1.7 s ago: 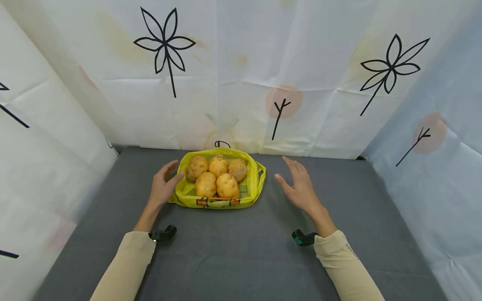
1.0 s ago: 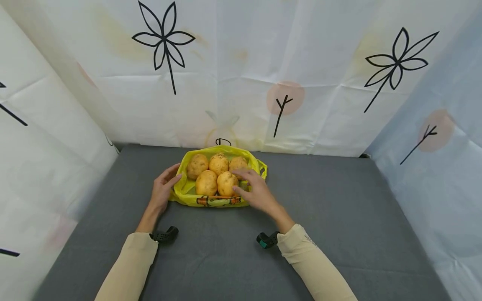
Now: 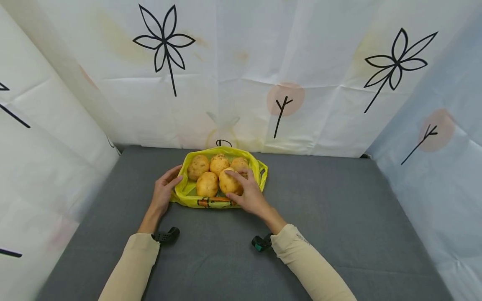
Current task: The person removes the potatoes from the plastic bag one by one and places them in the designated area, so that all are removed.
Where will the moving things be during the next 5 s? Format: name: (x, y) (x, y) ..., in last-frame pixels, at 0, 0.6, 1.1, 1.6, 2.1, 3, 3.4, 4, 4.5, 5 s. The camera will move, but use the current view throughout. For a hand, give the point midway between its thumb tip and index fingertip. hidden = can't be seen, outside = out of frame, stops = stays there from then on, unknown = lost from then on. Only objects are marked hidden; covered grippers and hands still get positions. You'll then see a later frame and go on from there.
yellow potato: (230, 181) (261, 166) (288, 167) stops
right hand: (224, 183) (258, 165) (286, 161) (289, 161) (291, 160) (280, 160) (254, 161) (239, 162) (235, 164) (235, 166)

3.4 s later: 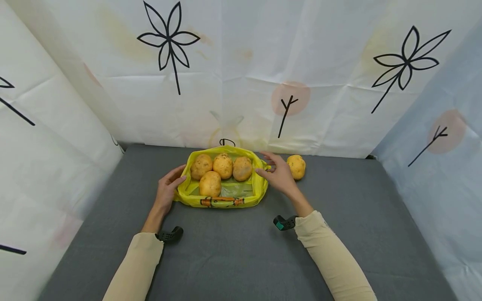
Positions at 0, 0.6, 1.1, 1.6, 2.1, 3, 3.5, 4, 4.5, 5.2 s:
brownish potato: (242, 169) (242, 169) (242, 169) (243, 168) (249, 167) (292, 163) (317, 158) (325, 164) (319, 168) (316, 168)
right hand: (257, 161) (243, 162) (238, 164) (238, 165) (245, 167) (291, 161) (318, 156) (327, 158) (319, 163) (316, 162)

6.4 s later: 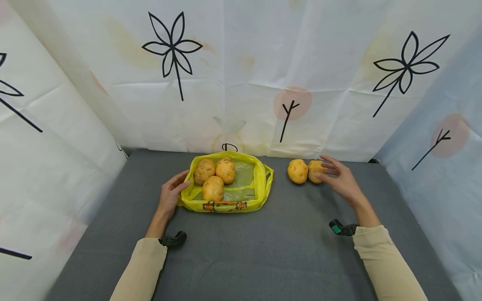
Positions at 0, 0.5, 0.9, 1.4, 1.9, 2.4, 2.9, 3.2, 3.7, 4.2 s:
yellow potato: (213, 189) (213, 189) (213, 189) (213, 189) (213, 189) (213, 189) (212, 191) (212, 189) (223, 184) (243, 178)
right hand: (319, 165) (297, 169) (274, 172) (241, 177) (217, 183) (210, 186) (207, 189) (207, 188) (219, 182) (240, 178)

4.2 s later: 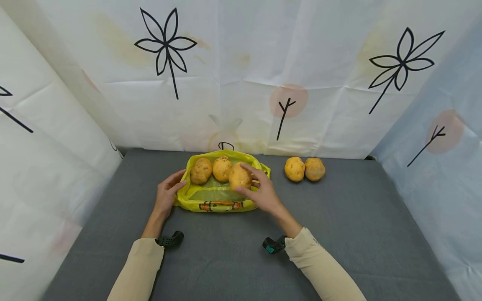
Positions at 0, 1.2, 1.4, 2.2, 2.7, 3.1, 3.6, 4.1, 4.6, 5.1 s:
yellow potato: (240, 177) (295, 169) (304, 168) (334, 163) (337, 167) (335, 170) stops
right hand: (237, 177) (296, 166) (305, 165) (335, 156) (338, 160) (335, 163) (335, 163) (336, 162) (340, 159) (330, 159)

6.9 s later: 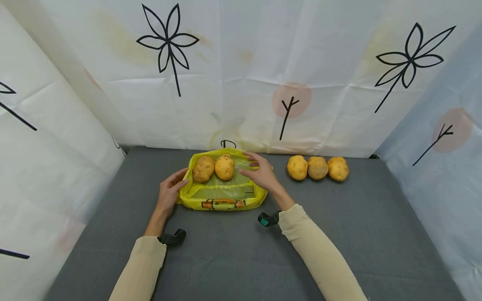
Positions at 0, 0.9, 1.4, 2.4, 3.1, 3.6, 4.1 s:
yellow potato: (224, 167) (224, 168) (225, 167) (232, 169) (248, 167) (267, 163) (293, 161)
right hand: (240, 161) (221, 161) (218, 164) (227, 166) (244, 164) (265, 159) (291, 156)

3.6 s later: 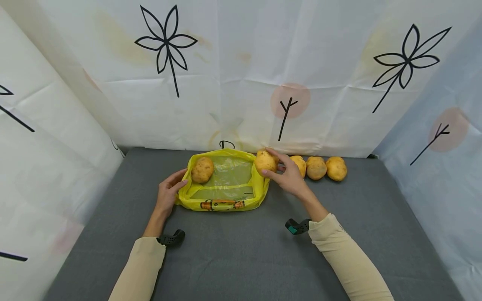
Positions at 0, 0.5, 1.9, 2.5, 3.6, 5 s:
yellow potato: (266, 163) (292, 161) (360, 168) (356, 170) (355, 170) (360, 166)
right hand: (264, 160) (290, 157) (361, 160) (359, 162) (358, 162) (334, 160)

